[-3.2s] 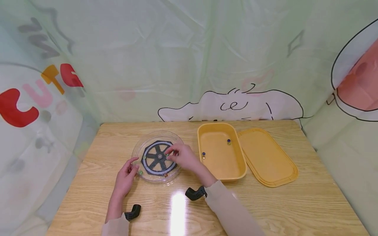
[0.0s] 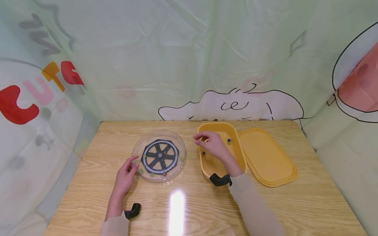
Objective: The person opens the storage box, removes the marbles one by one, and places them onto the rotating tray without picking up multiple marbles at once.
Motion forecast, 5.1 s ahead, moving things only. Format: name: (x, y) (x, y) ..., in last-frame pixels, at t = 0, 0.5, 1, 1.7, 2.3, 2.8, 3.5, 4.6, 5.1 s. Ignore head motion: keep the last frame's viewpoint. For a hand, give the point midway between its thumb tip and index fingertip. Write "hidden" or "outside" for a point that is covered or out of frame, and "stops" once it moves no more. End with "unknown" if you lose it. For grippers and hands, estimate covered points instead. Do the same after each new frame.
blue marble: (204, 153) (204, 153) (204, 153) (204, 154) (205, 154) (205, 150) (207, 147) (193, 151) (180, 154)
right hand: (203, 140) (210, 140) (212, 148) (213, 155) (213, 156) (213, 152) (215, 148) (202, 152) (189, 156)

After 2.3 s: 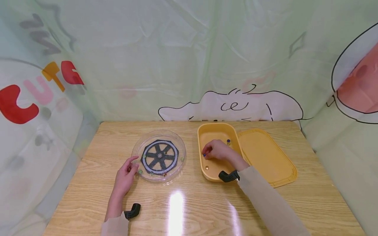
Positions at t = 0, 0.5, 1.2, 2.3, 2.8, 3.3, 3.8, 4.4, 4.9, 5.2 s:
blue marble: (204, 155) (204, 151) (207, 147) (193, 151) (180, 155) (171, 157) (171, 157) (168, 174) stops
right hand: (213, 156) (213, 152) (215, 148) (201, 153) (189, 156) (180, 158) (179, 159) (182, 157) (197, 144) (212, 138)

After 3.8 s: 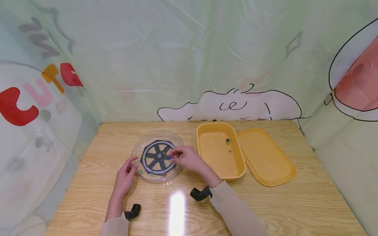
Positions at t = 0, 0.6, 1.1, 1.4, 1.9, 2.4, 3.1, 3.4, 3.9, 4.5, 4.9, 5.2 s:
blue marble: (170, 157) (168, 173) stops
right hand: (179, 159) (181, 157) (196, 144) (211, 138) (221, 138) (220, 140) (221, 141) (221, 141) (221, 139) (222, 134) stops

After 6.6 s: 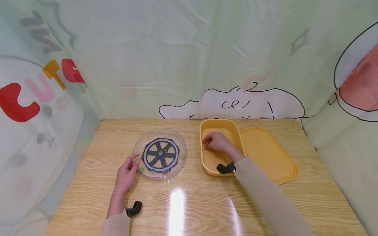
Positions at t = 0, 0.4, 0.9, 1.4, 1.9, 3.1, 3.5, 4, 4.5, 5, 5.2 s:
green marble: hidden (206, 144) (205, 140) (203, 135) (194, 138) (171, 151) (154, 166) stops
right hand: (212, 145) (212, 146) (213, 141) (210, 136) (201, 139) (181, 153) (181, 153) (186, 148) (202, 137) (220, 128) (222, 127)

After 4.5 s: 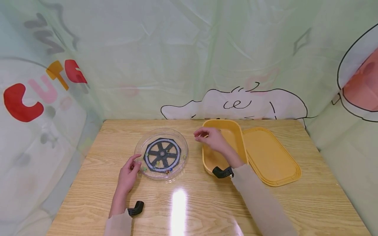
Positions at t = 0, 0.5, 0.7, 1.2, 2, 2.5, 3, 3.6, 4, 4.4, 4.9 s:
dark blue marble: hidden hidden hidden hidden (206, 139) (206, 138) (207, 138) (206, 133) (203, 131) (195, 134) (185, 140)
right hand: (204, 137) (221, 128) (224, 127) (222, 131) (215, 138) (214, 139) (215, 139) (214, 134) (211, 132) (204, 135) (193, 142)

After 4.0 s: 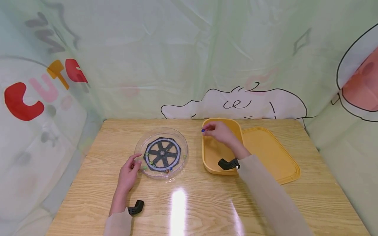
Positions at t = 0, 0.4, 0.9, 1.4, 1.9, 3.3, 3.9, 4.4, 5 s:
dark blue marble: (203, 130) (196, 133) (186, 139) (178, 147) (177, 149) (149, 169) stops
right hand: (211, 132) (204, 134) (193, 141) (186, 148) (182, 151) (185, 149) (207, 131) (221, 126) (225, 127)

